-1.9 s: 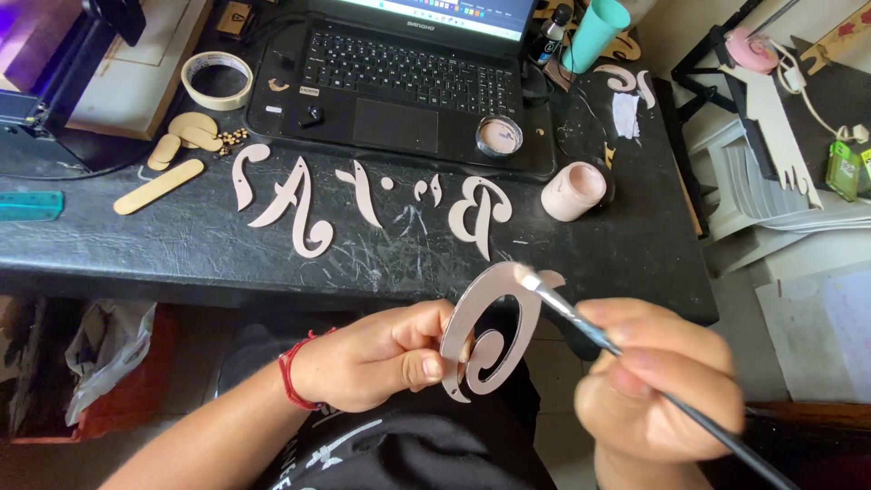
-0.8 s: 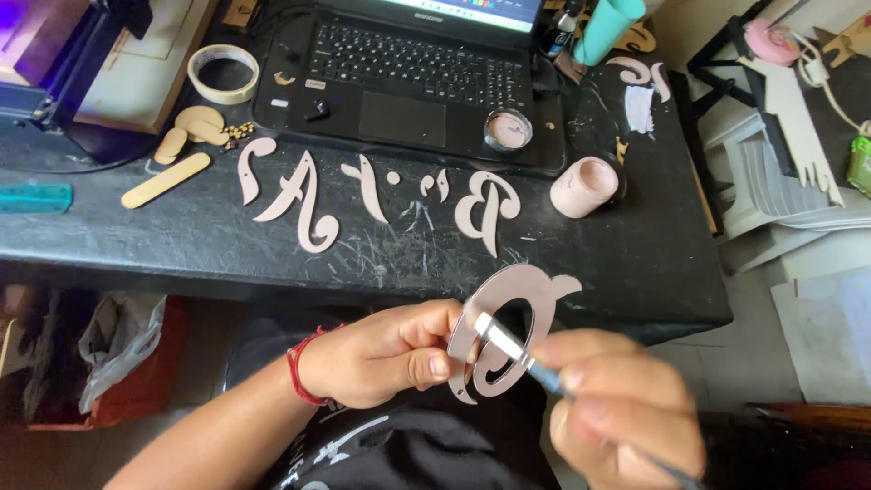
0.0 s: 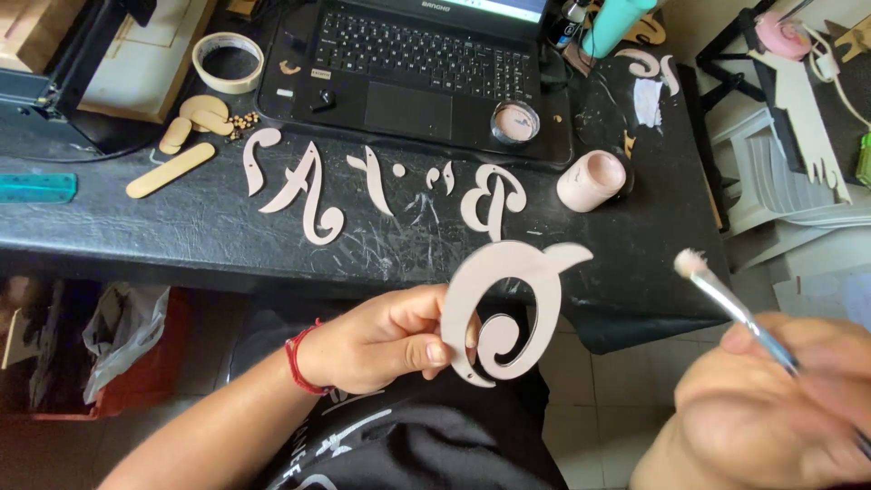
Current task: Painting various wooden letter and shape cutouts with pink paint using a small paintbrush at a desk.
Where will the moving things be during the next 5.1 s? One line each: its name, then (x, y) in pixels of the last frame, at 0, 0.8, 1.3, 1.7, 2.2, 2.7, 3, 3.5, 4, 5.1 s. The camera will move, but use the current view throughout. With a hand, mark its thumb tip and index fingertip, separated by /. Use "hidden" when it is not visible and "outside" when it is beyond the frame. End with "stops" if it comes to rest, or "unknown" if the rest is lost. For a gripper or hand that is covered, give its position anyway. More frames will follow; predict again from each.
pink wooden script letter Q: (505, 310) (485, 285) (482, 263) (480, 262) (480, 261) (478, 263) (478, 265) (479, 272) (474, 281) (490, 284)
small paintbrush with blue-black handle: (810, 387) (683, 341) (656, 416) (616, 375) (667, 378) (631, 392) (670, 391) (723, 363) (714, 322) (678, 362)
left hand: (441, 353)/(467, 345) (445, 352)/(469, 335) (447, 330)/(468, 314) (448, 329)/(467, 313) (446, 328)/(466, 313) (443, 329)/(465, 314) (439, 328)/(462, 314) (434, 335)/(458, 323) (431, 344)/(455, 328) (435, 339)/(461, 335)
right hand: (825, 436)/(814, 377) (655, 316)/(663, 293) (663, 431)/(681, 404) (602, 375)/(624, 350) (661, 395)/(688, 355) (609, 393)/(625, 364) (664, 405)/(670, 365) (747, 414)/(746, 364) (697, 317)/(701, 285) (627, 346)/(672, 343)

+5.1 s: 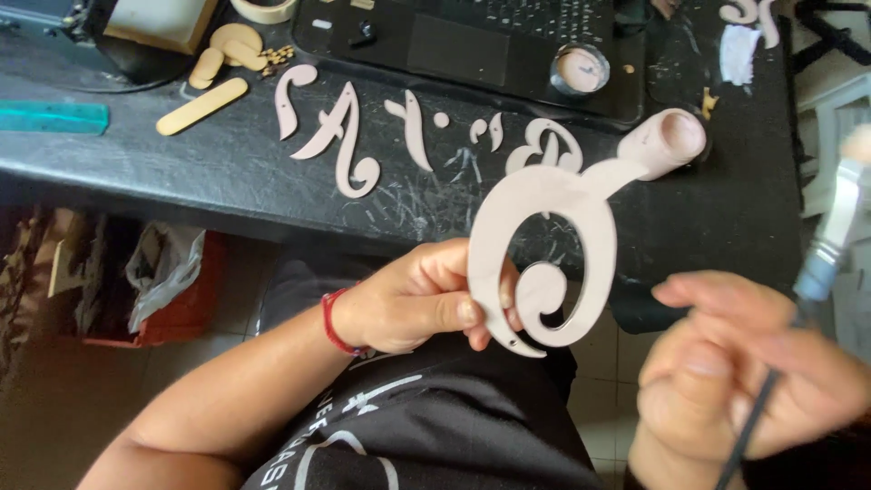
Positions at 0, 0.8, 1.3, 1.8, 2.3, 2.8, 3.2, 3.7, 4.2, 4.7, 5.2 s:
pink wooden script letter Q: (544, 255) (511, 242) (518, 255) (513, 258) (511, 263) (508, 263) (518, 286) (516, 294) (516, 295) (508, 301) (500, 281)
small paintbrush with blue-black handle: (776, 370) (772, 370) (747, 303) (779, 337) (735, 350) (620, 448) (747, 402) (761, 239) (744, 385) (722, 383) (660, 406)
left hand: (476, 312)/(503, 309) (458, 297)/(485, 291) (457, 310)/(493, 304) (456, 311)/(494, 306) (453, 314)/(489, 309) (453, 312)/(489, 310) (459, 330)/(492, 326) (455, 335)/(496, 339) (454, 337)/(495, 344) (445, 336)/(489, 335) (444, 306)/(489, 305)
right hand: (708, 344)/(770, 345) (825, 403)/(795, 359) (754, 306)/(752, 289) (822, 371)/(810, 321) (709, 345)/(727, 325) (607, 464)/(618, 445) (699, 401)/(719, 369) (764, 241)/(757, 226) (709, 389)/(709, 361) (697, 397)/(744, 402) (627, 405)/(644, 396)

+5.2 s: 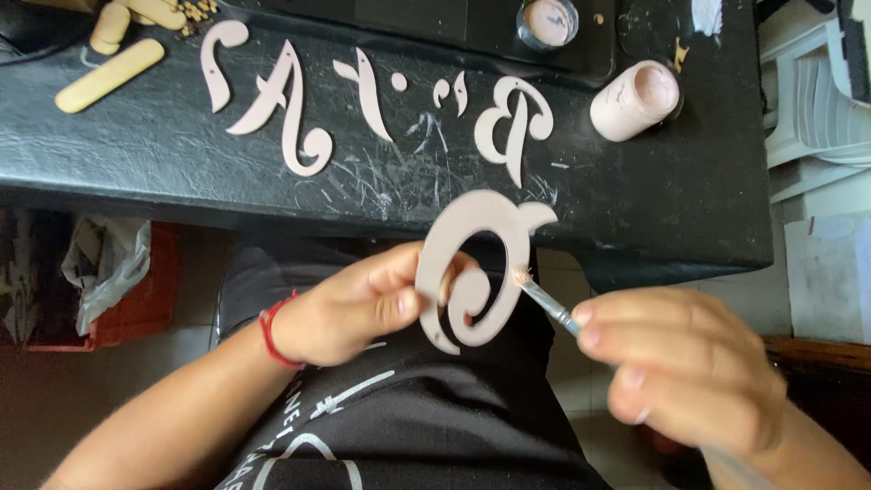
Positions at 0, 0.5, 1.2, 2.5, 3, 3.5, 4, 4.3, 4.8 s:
pink wooden script letter Q: (475, 269) (442, 211) (431, 190) (431, 183) stops
small paintbrush with blue-black handle: (653, 397) (643, 258) (583, 224) (545, 179) (541, 156) (530, 134) (534, 205) (547, 217) (536, 154)
left hand: (413, 305)/(465, 295) (409, 221)/(424, 241) (438, 247)/(420, 190) (438, 232)/(418, 180) stops
right hand: (617, 397)/(637, 388) (628, 254)/(638, 243) (536, 213)/(541, 205) (508, 173)/(521, 166) (514, 160)/(526, 161) (500, 134)/(514, 135) (500, 196)/(506, 189) (513, 209)/(522, 204) (501, 156)/(513, 155)

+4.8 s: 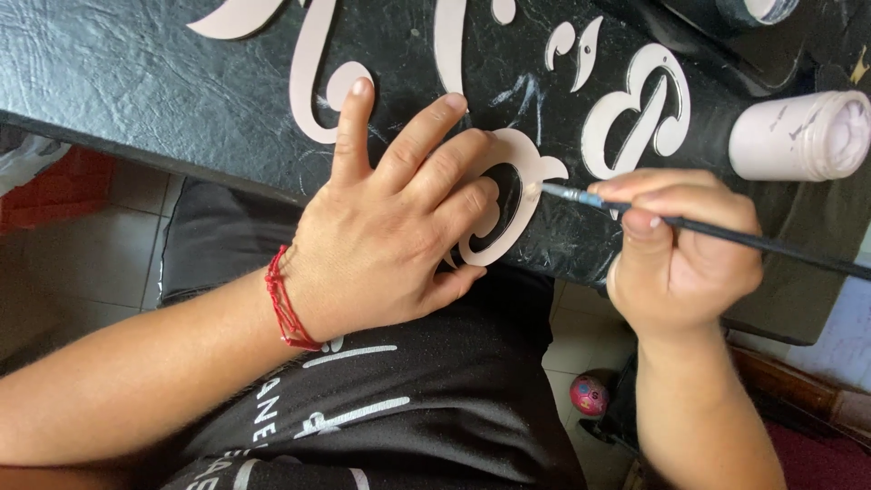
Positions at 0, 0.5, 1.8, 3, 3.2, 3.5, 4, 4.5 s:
small paintbrush with blue-black handle: (701, 227) (707, 207) (712, 75) (687, 204) (713, 218) (682, 195) (709, 238) (763, 212)
right hand: (643, 210)/(651, 202) (619, 201)/(616, 187) (652, 78)/(665, 73) (643, 185)/(654, 179) (669, 198)/(680, 191) (626, 174)/(631, 165) (653, 217)/(661, 212) (742, 192)/(751, 189)

